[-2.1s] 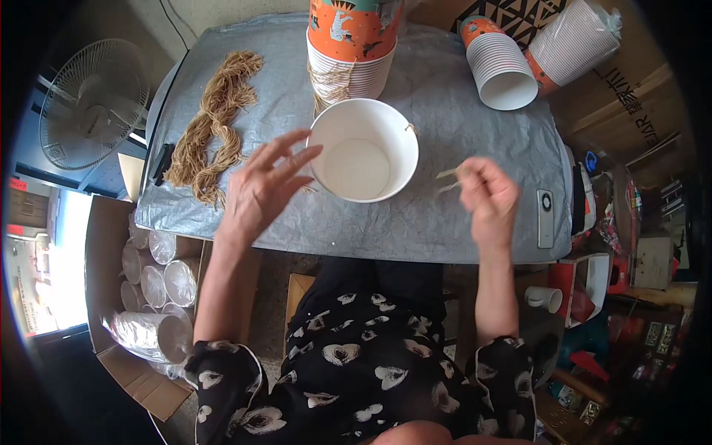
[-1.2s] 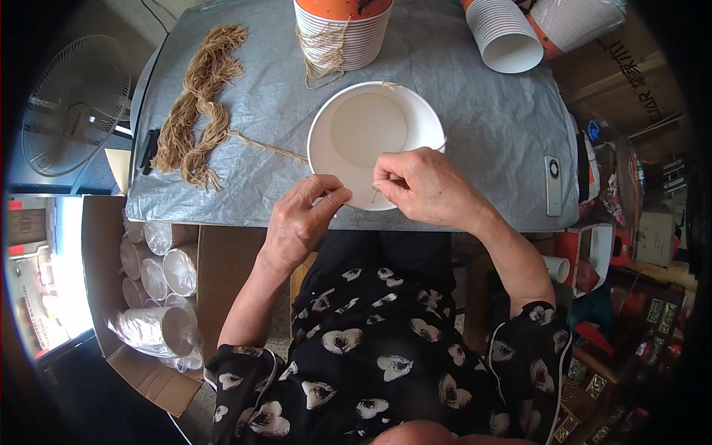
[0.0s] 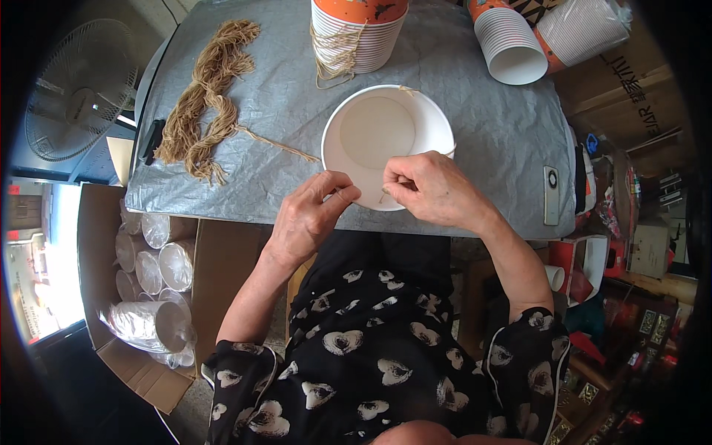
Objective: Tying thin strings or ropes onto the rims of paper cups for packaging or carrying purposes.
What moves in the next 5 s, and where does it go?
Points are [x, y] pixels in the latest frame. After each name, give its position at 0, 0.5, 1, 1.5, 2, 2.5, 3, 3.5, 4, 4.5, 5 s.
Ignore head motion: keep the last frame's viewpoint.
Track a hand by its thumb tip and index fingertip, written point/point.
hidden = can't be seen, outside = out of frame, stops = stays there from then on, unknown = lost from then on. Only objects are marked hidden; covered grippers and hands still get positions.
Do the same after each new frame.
orange paper cup with white inside: [387, 145] [388, 144] [386, 143] [380, 127] [386, 114] [384, 108] [382, 108] [381, 107] [375, 101] [382, 103] [345, 84]
piece of jute string: [447, 154] [447, 153] [445, 151] [425, 133] [415, 153] [421, 136] [420, 136] [421, 139] [400, 152] [347, 113] [372, 104]
left hand: [341, 203]/[353, 192] [342, 202]/[354, 191] [342, 201]/[353, 190] [346, 186]/[355, 173] [370, 172]/[379, 167] [372, 163]/[388, 154] [372, 162]/[385, 153] [374, 168]/[382, 161] [391, 162]/[388, 158] [346, 91]/[358, 100] [357, 104]/[381, 124]
right hand: [393, 187]/[401, 191] [395, 186]/[403, 191] [390, 186]/[397, 188] [401, 191]/[386, 174] [418, 166]/[412, 137] [390, 172]/[372, 165] [398, 170]/[376, 168] [407, 168]/[413, 161] [410, 157]/[416, 150] [406, 162]/[410, 156] [385, 101]/[393, 101]

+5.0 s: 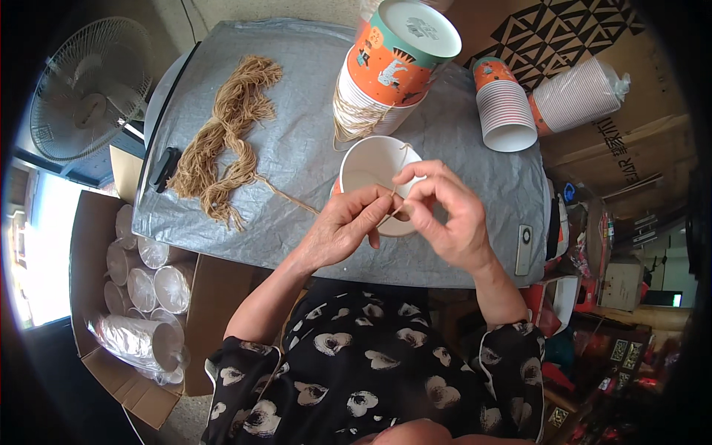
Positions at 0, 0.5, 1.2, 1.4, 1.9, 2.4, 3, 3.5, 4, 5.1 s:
orange paper cup with white inside: [376, 176] [379, 171] [397, 173] [398, 175] [399, 176] [405, 188] [410, 201] stops
piece of jute string: [397, 200] [405, 190] [416, 193] [412, 192] [412, 195] [410, 196] [404, 189] [405, 187] [403, 193] [407, 196]
left hand: [385, 199]/[399, 212] [397, 197]/[408, 215] [405, 197]/[414, 211] [401, 198]/[409, 206] [401, 199]/[409, 210] [402, 207]/[403, 203] [399, 202]/[399, 194] [393, 197]/[390, 192] [399, 198]/[399, 190] [401, 199]/[400, 193]
right hand: [410, 204]/[415, 203] [417, 183]/[410, 186] [423, 189]/[424, 192] [422, 185]/[420, 186] [420, 192]/[418, 192] [413, 181]/[415, 186] [402, 187]/[403, 194] [418, 176]/[414, 176] [409, 206]/[411, 193] [413, 202]/[414, 197]

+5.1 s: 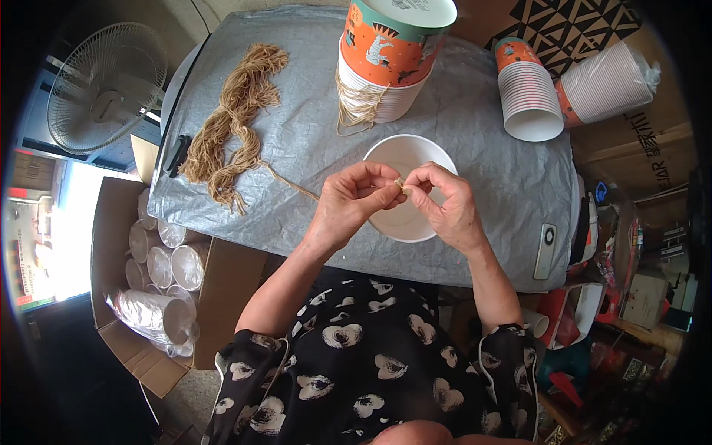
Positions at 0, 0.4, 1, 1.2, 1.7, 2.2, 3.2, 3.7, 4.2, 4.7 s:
orange paper cup with white inside: [408, 187] [408, 186] [409, 187] [408, 187] [412, 191] [409, 196] [413, 202] stops
piece of jute string: [402, 184] [401, 185] [402, 185] [402, 185] [412, 190] [410, 191] [414, 196] [411, 196] [412, 197] [417, 196]
left hand: [394, 187]/[395, 180] [392, 187]/[391, 184] [393, 186]/[394, 183] [395, 187]/[396, 184] [405, 196]/[405, 189] [405, 199]/[405, 195] [405, 199]/[401, 197] [406, 200]/[401, 187] [407, 200]/[392, 184] [406, 198]/[393, 182]
right hand: [408, 191]/[409, 185] [407, 191]/[410, 190] [410, 192]/[411, 182] [410, 194]/[410, 186] [417, 190]/[416, 192] [415, 189]/[413, 187] [424, 188]/[416, 186] [417, 193]/[414, 193] [415, 192]/[413, 195] [428, 185]/[424, 191]

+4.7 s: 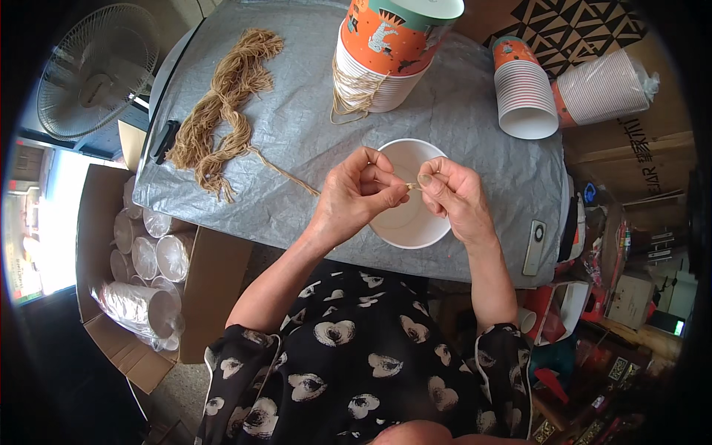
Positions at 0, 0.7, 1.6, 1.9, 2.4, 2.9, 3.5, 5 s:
orange paper cup with white inside: [411, 192] [411, 193] [414, 194] [414, 193] [415, 194] [416, 196] [417, 176] [545, 81]
piece of jute string: [413, 187] [410, 184] [409, 185] [409, 180] [414, 179] [417, 178] [485, 157] [334, 91]
left hand: [401, 188]/[389, 171] [402, 187]/[402, 185] [401, 186]/[400, 186] [402, 184]/[400, 187] [402, 189]/[405, 180] [413, 179]/[412, 185] [383, 210]/[382, 205] outside
right hand: [425, 176]/[420, 181] [417, 182]/[416, 183] [418, 180]/[411, 181] [417, 175]/[412, 176] [422, 170]/[417, 174] [426, 168]/[423, 169] [492, 152]/[490, 154] [610, 193]/[612, 132]

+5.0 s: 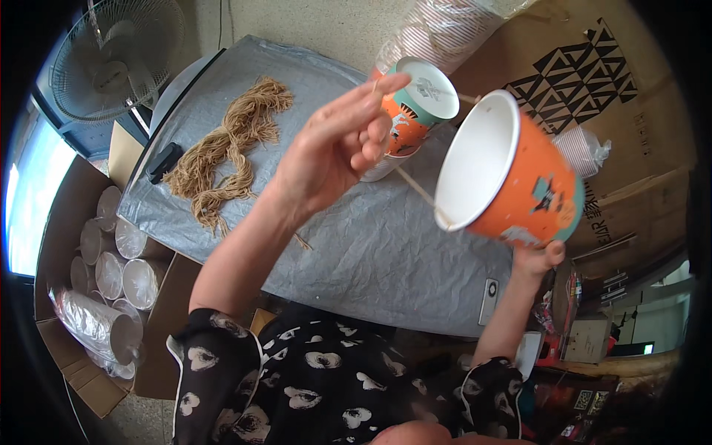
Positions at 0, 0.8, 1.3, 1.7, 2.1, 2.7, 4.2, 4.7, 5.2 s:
orange paper cup with white inside: [510, 172] [413, 90] [402, 104] [396, 108] [394, 111] [391, 108] [398, 112] stops
piece of jute string: [409, 180] [364, 130] [372, 151] [366, 153] [366, 153] [352, 150] hidden hidden hidden
orange paper cup with white inside: hidden hidden hidden hidden hidden hidden [485, 198] [477, 194] [465, 225]
left hand: [368, 93]/[400, 84] [339, 94]/[345, 96] [359, 139]/[354, 142] [348, 130]/[338, 132] [351, 136]/[339, 139] [340, 79]/[351, 79] [473, 199]/[474, 188] [455, 184]/[454, 181] [430, 213]/[432, 196]
right hand: [553, 244]/[556, 199] [429, 73]/[432, 31] [410, 83]/[421, 49] [400, 92]/[417, 48] [397, 95]/[418, 49] [393, 101]/[410, 58] [502, 199]/[504, 189] [497, 196]/[503, 192] [505, 225]/[501, 207]

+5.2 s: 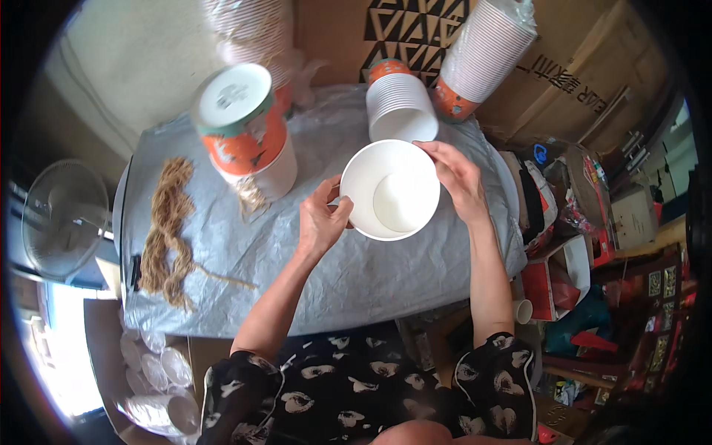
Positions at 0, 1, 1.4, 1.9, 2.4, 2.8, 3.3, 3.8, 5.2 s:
orange paper cup with white inside: [389, 189] [317, 295] [316, 300] [316, 306] [321, 296] [325, 249] [310, 237] stops
piece of jute string: hidden hidden hidden hidden hidden hidden hidden [219, 279] [276, 320]
left hand: [346, 197]/[344, 176] [299, 279]/[299, 260] [299, 275]/[304, 264] [299, 276]/[304, 267] [289, 273]/[299, 268] [269, 298]/[279, 294] [209, 305]/[207, 296] [209, 284]/[206, 282] [300, 339]/[299, 337]
right hand: [429, 169]/[423, 146] [337, 329]/[351, 260] [333, 334]/[349, 266] [333, 344]/[348, 278] [340, 338]/[363, 270] [325, 289]/[361, 248] [334, 282]/[342, 265] [336, 287]/[336, 281] [292, 329]/[290, 330]

